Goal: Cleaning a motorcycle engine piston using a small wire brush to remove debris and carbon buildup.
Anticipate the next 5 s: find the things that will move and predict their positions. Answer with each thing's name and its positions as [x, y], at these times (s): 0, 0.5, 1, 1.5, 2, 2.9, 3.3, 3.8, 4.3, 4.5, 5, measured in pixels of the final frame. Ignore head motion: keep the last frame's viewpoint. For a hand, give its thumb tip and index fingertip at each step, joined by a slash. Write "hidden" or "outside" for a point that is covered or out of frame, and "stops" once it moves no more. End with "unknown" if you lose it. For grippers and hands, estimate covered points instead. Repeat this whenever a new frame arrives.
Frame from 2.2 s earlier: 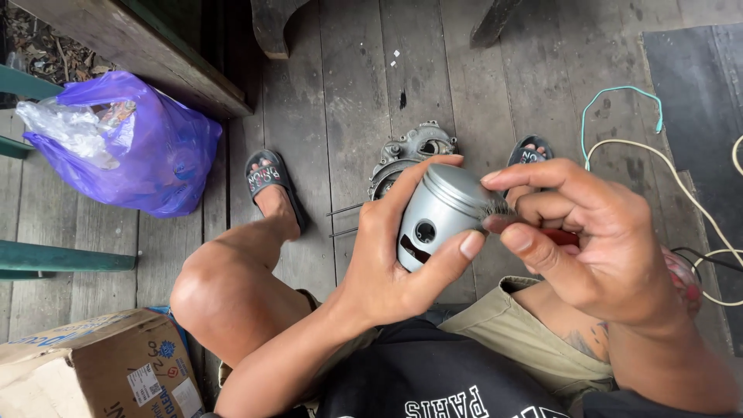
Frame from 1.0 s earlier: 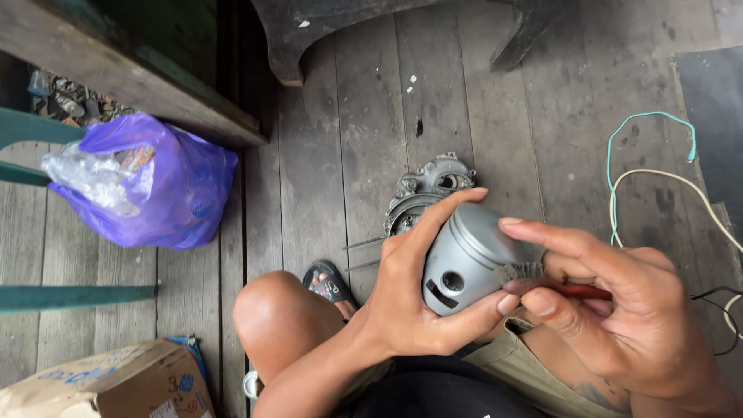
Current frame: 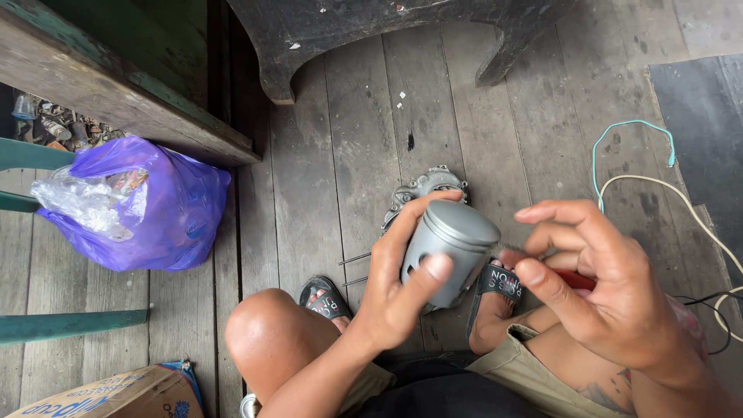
grey metal piston: [450, 252] [447, 249] [440, 267] [440, 266] [440, 269] [452, 276] [454, 275] [443, 282] [458, 262] [462, 268] [459, 300]
red-handled wire brush: [560, 276] [536, 254] [522, 267] [487, 308] [527, 270] [536, 280] [539, 286] [543, 287] [530, 298] [533, 301] [546, 310]
left hand: [444, 268]/[455, 198] [433, 245]/[460, 196] [423, 226]/[464, 220] [419, 226]/[463, 222] [419, 229]/[464, 224] [444, 248]/[471, 237] [448, 259]/[466, 231] [422, 265]/[470, 233] [467, 275]/[452, 214] [467, 281]/[464, 226] [458, 278]/[501, 274]
right hand: [525, 274]/[525, 217] [503, 256]/[501, 215] [487, 274]/[495, 248] [460, 317]/[460, 302] [497, 280]/[503, 257] [511, 297]/[511, 272] [509, 305]/[511, 279] [511, 302]/[513, 277] [494, 316]/[484, 249] [493, 323]/[481, 254] [528, 328]/[500, 283]

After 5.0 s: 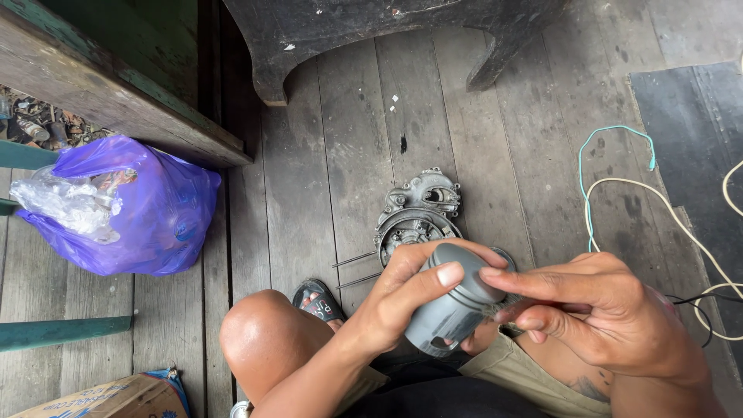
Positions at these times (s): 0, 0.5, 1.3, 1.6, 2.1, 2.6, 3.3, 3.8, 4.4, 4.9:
grey metal piston: [456, 297] [445, 267] [458, 277] [459, 300] [462, 287] [451, 257] [463, 259] [460, 253] [453, 250] [451, 242]
red-handled wire brush: [541, 307] [531, 287] [526, 298] [530, 324] [526, 304] [531, 278] [528, 273] [526, 277] [531, 269] [525, 276]
left hand: [455, 274]/[496, 272] [473, 284]/[468, 234] [499, 311]/[476, 243] [480, 358]/[491, 285] [509, 340]/[470, 244] [498, 305]/[460, 205] [477, 290]/[462, 224] [477, 277]/[450, 217] [477, 269]/[448, 215] [475, 269]/[453, 202]
right hand: [523, 325]/[496, 281] [507, 310]/[487, 263] [493, 313]/[465, 250] [512, 352]/[474, 289] [496, 323]/[470, 264] [502, 279]/[499, 245] [498, 280]/[501, 257] [495, 285]/[496, 264] [502, 277]/[505, 255] [494, 289]/[492, 262]

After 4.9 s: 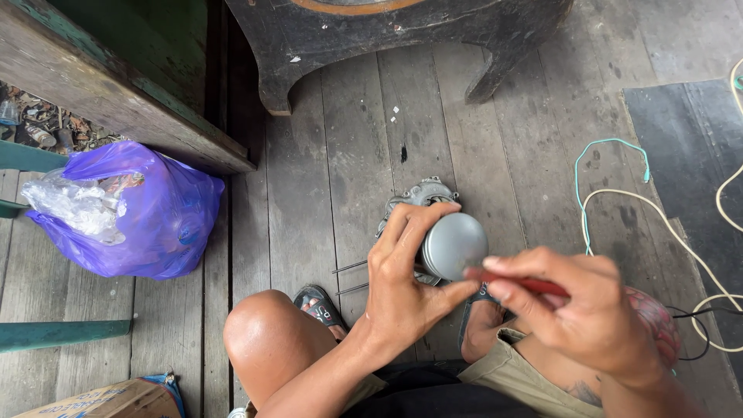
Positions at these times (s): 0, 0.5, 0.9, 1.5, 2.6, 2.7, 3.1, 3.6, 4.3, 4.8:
grey metal piston: [453, 247] [454, 245] [466, 257] [467, 261] [460, 249] [460, 251] [456, 249] [458, 254] [455, 253] [441, 270]
red-handled wire brush: [525, 282] [515, 287] [518, 282] [532, 266] [517, 267] [517, 262] [520, 243] [523, 255] [533, 272] [528, 275]
left hand: [475, 275]/[455, 209] [476, 273]/[461, 208] [485, 290]/[477, 220] [489, 293]/[477, 219] [481, 277]/[469, 208] [488, 277]/[468, 208] [482, 270]/[461, 205] [486, 279]/[465, 211] [494, 283]/[465, 204] [447, 246]/[464, 220]
right hand: [494, 294]/[492, 268] [488, 297]/[487, 271] [497, 286]/[494, 259] [507, 269]/[503, 242] [494, 269]/[486, 234] [498, 263]/[492, 233] [503, 244]/[499, 224] [504, 258]/[499, 235] [517, 278]/[509, 249] [504, 283]/[504, 255]

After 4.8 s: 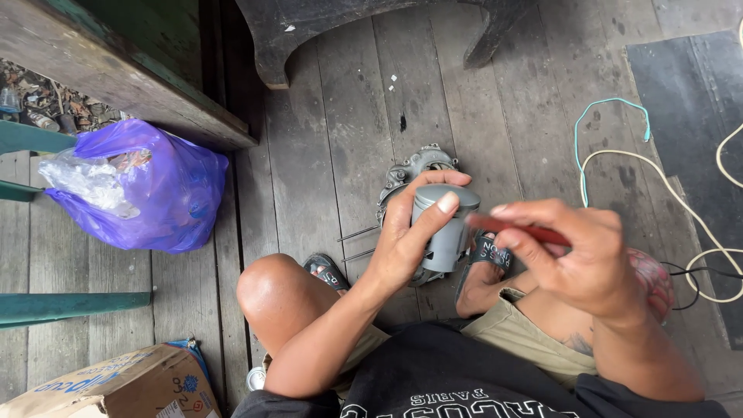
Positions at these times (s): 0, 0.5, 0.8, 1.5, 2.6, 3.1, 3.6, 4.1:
grey metal piston: [445, 228] [440, 227] [442, 229] [440, 230] [454, 220] [452, 215] [454, 216] [459, 219]
red-handled wire brush: [525, 230] [489, 257] [484, 264] [512, 227] [532, 223] [519, 226] [516, 225] [499, 243]
left hand: [450, 204]/[465, 182] [433, 195]/[466, 200] [440, 197]/[464, 205] [436, 195]/[466, 204] [486, 251]/[471, 198] [466, 242]/[459, 181] [467, 242]/[463, 183] [473, 248]/[470, 188]
right hand: [502, 239]/[503, 212] [488, 269]/[474, 249] [487, 272]/[469, 255] [501, 232]/[493, 212] [509, 229]/[506, 203] [504, 233]/[497, 207] [500, 230]/[496, 208] [489, 251]/[480, 233]

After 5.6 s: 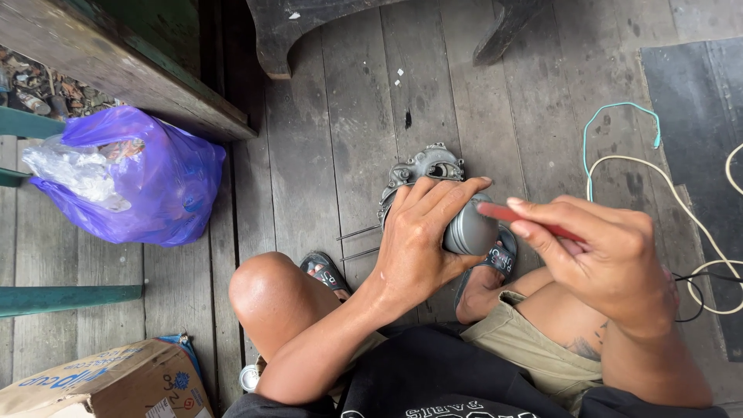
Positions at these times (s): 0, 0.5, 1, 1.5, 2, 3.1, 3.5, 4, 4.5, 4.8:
grey metal piston: [470, 225] [463, 219] [458, 218] [457, 218] [471, 232] [463, 227] [451, 214] [466, 225] [463, 223] [472, 230]
red-handled wire brush: [534, 222] [537, 250] [540, 250] [539, 240] [544, 234] [538, 231] [535, 241] [548, 228] [537, 246] [534, 235]
left hand: [477, 264]/[486, 181] [486, 250]/[474, 172] [488, 238]/[466, 171] [487, 243]/[466, 171] [497, 257]/[486, 187] [492, 253]/[477, 180] [477, 246]/[462, 170] [494, 254]/[477, 179] [489, 255]/[476, 178] [504, 261]/[488, 189]
right hand: [520, 224]/[518, 204] [523, 259]/[518, 235] [527, 250]/[532, 237] [526, 250]/[523, 222] [523, 237]/[523, 213] [519, 233]/[519, 212] [516, 249]/[511, 222] [528, 233]/[528, 208] [521, 256]/[516, 226] [520, 235]/[520, 211]

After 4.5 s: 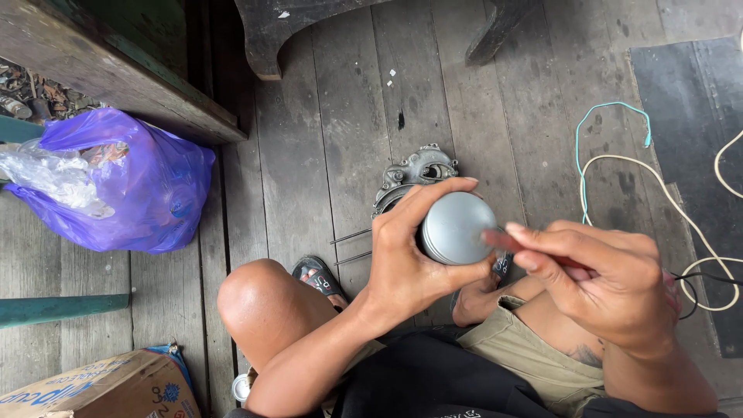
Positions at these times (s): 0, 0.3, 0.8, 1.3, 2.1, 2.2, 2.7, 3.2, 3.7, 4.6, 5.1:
grey metal piston: [459, 229] [468, 236] [462, 230] [463, 231] [466, 235] [473, 236] [472, 240] [476, 240] [478, 242] [476, 248] [474, 242]
red-handled wire brush: [534, 251] [531, 240] [538, 225] [529, 257] [522, 258] [519, 269] [520, 256] [539, 230] [514, 270] [526, 253] [521, 271]
left hand: [485, 261]/[471, 183] [501, 267]/[483, 193] [492, 257]/[471, 189] [484, 263]/[473, 191] [489, 269]/[478, 198] [496, 266]/[484, 200] [488, 267]/[487, 202] [486, 275]/[489, 201] [490, 279]/[489, 211] [488, 288]/[488, 219] [491, 285]/[489, 217]
right hand: [518, 261]/[513, 231] [517, 239]/[517, 216] [521, 227]/[519, 205] [508, 259]/[506, 237] [504, 262]/[501, 238] [502, 273]/[496, 253] [503, 260]/[497, 236] [520, 238]/[516, 209] [501, 283]/[488, 259] [518, 266]/[505, 240] [512, 286]/[499, 258]

